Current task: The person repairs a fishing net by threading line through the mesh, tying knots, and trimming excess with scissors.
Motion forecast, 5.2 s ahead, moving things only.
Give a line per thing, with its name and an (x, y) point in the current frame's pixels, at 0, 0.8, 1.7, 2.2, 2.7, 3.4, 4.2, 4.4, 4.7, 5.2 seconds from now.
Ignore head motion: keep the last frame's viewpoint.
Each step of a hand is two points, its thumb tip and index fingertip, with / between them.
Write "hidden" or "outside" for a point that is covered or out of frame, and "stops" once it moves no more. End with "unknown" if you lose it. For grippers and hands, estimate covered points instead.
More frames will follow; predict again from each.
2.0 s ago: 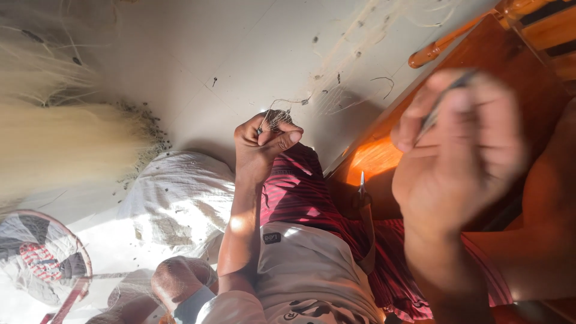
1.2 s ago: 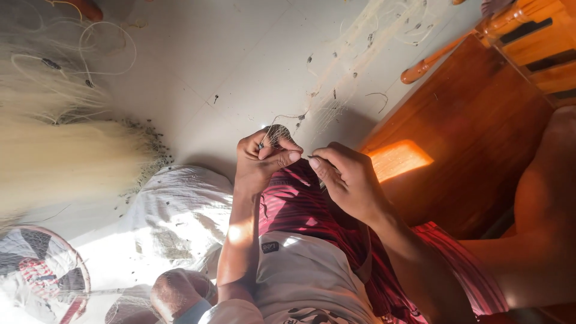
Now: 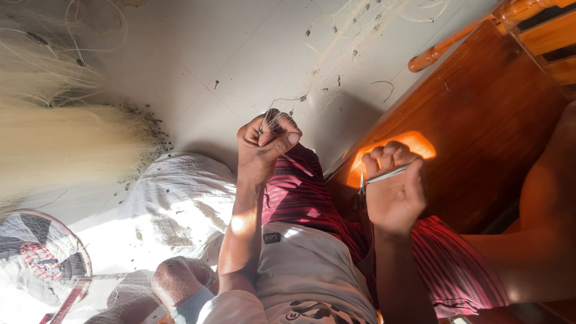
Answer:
fishing net with small weights: (331, 68) (326, 74) (323, 79) (321, 78) (322, 78) (334, 86) (329, 86) (332, 87) (332, 88) (338, 89)
slim gray netting needle: (389, 174) (372, 170) (323, 148) (324, 134) (329, 137) (333, 152) (328, 144) (315, 133) (313, 137) (316, 154)
left hand: (303, 136)/(268, 148) (297, 133)/(261, 148) (293, 138)/(257, 153) (295, 138)/(261, 155) (295, 139)/(263, 147) (305, 136)/(267, 148) (296, 136)/(259, 140) (297, 140)/(260, 137) (300, 144)/(264, 135) (301, 150)/(273, 136)
right hand: (418, 163)/(399, 162) (353, 162)/(348, 167) (298, 140)/(294, 138) (296, 132)/(294, 127) (302, 132)/(300, 131) (309, 140)/(307, 139) (327, 145)/(317, 121) (315, 140)/(307, 123) (310, 144)/(306, 129) (294, 152)/(289, 140)

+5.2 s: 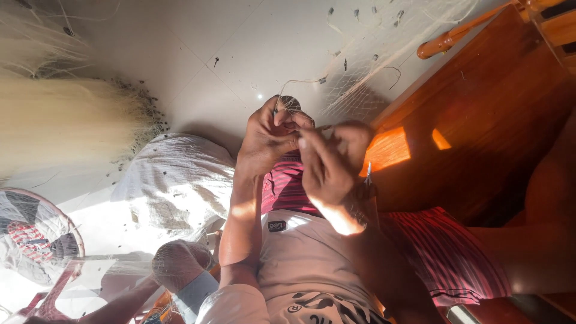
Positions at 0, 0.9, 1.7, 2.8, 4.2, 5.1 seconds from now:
fishing net with small weights: (353, 74) (341, 74) (342, 74) (336, 70) (349, 75) (381, 88)
slim gray netting needle: (329, 143) (337, 179) hidden hidden (397, 202) hidden
left hand: (310, 138)/(281, 122) (301, 134)/(265, 123) (302, 135)/(264, 124) (284, 134)/(249, 128) (298, 147)/(265, 130) (299, 185)/(296, 164)
right hand: (307, 140)/(302, 126) (333, 180)/(327, 169) (306, 184)/(301, 173) (386, 167)/(383, 171) (381, 204)/(372, 212) (311, 267)/(302, 254)

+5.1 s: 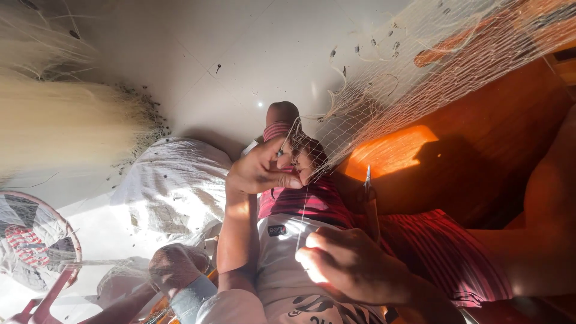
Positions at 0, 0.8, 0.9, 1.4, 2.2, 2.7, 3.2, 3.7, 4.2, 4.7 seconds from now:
fishing net with small weights: (378, 92) (344, 76) (341, 74) (344, 76) (350, 77) (389, 81) (349, 78) (350, 82) (359, 84) (358, 84)
slim gray netting needle: hidden hidden hidden hidden hidden hidden (357, 157) (312, 157) (297, 167) (368, 219)
left hand: (298, 188)/(295, 166) (291, 148)/(270, 144) (282, 143)/(253, 145) (274, 137)/(248, 132) (287, 161)/(254, 141) (310, 194)/(266, 174) (278, 144)/(249, 144) (294, 146)/(263, 146) (307, 152)/(276, 150) (310, 149)/(280, 152)
right hand: (311, 270)/(301, 256) (320, 219)/(313, 208) (334, 216)/(328, 212) (369, 176)/(363, 176) (361, 233)/(350, 225) (257, 247)/(240, 230) (351, 174)/(337, 152) (314, 158)/(310, 154) (304, 172)/(298, 160) (378, 229)/(394, 231)

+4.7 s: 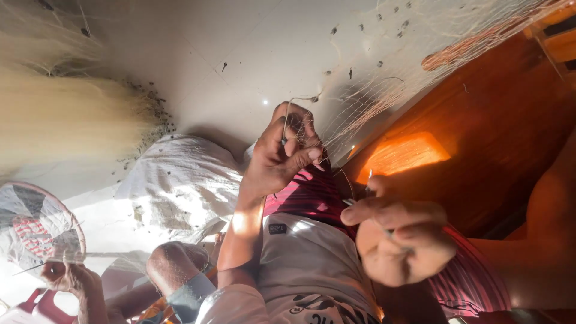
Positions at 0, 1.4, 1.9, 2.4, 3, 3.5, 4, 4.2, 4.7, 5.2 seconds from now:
fishing net with small weights: (371, 88) (372, 84) (371, 88) (377, 90) (379, 93) (384, 100) (378, 95) (383, 98) stops
slim gray netting needle: (378, 223) (313, 171) (392, 146) (356, 177) (332, 167) (340, 172) (380, 214) (465, 219) (354, 173) (369, 151)
left hand: (320, 151)/(291, 153) (322, 146)/(297, 157) (315, 158)/(282, 161) (316, 163)/(280, 158) (318, 163)/(286, 163) (329, 169)/(304, 167) (323, 165)/(297, 158) (320, 175)/(283, 162) (328, 168)/(290, 166) (325, 162)/(290, 157)
right hand: (388, 233)/(404, 236) (325, 169)/(305, 158) (410, 150)/(390, 140) (337, 184)/(325, 171) (335, 169)/(328, 164) (330, 174)/(342, 167) (397, 236)/(451, 214) (461, 237)/(469, 215) (335, 171)/(338, 161) (344, 151)/(345, 163)

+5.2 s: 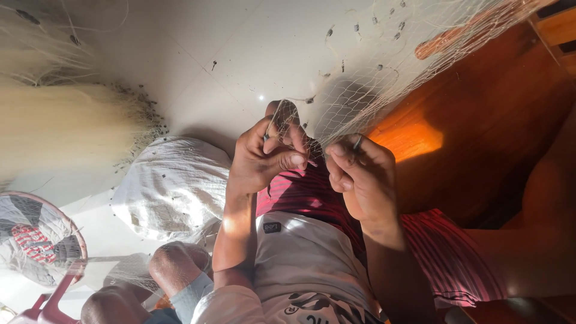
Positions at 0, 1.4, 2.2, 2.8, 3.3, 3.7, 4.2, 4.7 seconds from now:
fishing net with small weights: (367, 88) (370, 90) (378, 92) (382, 94) (384, 97) (376, 89) (366, 88) (352, 81)
slim gray netting needle: (357, 144) (364, 155) (352, 208) hidden hidden hidden hidden (347, 130)
left hand: (312, 158)/(277, 154) (311, 159)/(280, 146) (319, 165)/(285, 150) (323, 169)/(289, 153) (323, 165)/(296, 152) (321, 157)/(296, 145) (320, 151)/(287, 140) (315, 147)/(273, 141)
right hand: (332, 146)/(333, 157) (341, 160)/(334, 157) (331, 205)/(325, 203) (316, 207)/(314, 193) (306, 188)/(300, 178) (304, 189)/(301, 178) (301, 195)/(297, 182) (331, 126)/(325, 135)

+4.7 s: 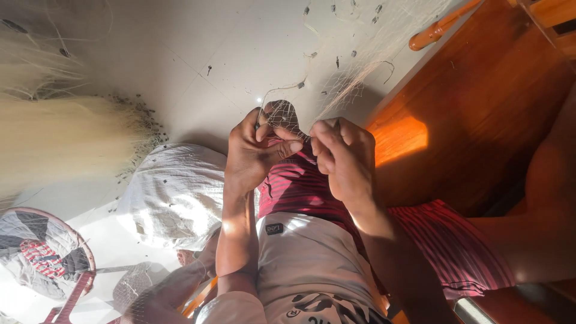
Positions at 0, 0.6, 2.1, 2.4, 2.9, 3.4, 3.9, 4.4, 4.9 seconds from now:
fishing net with small weights: (338, 77) (338, 78) (335, 64) (334, 65) (336, 67) (335, 68) (335, 70) (333, 72) (331, 72)
slim gray netting needle: (337, 128) (337, 142) (330, 146) (341, 143) (334, 133) (336, 136) (328, 143) (331, 146) (361, 143)
left hand: (305, 146)/(262, 143) (291, 135)/(257, 135) (285, 133)/(253, 134) (291, 132)/(255, 134) (295, 134)/(260, 137) (297, 133)/(262, 135) (293, 137)/(256, 137) (295, 139)/(256, 140) (292, 142)/(257, 146)
right hand: (321, 124)/(316, 134) (315, 139)/(311, 138) (308, 132)/(327, 128) (321, 135)/(323, 132) (314, 131)/(311, 131) (317, 136)/(311, 135) (311, 138)/(307, 136) (314, 149)/(319, 132) (338, 138)/(321, 132)

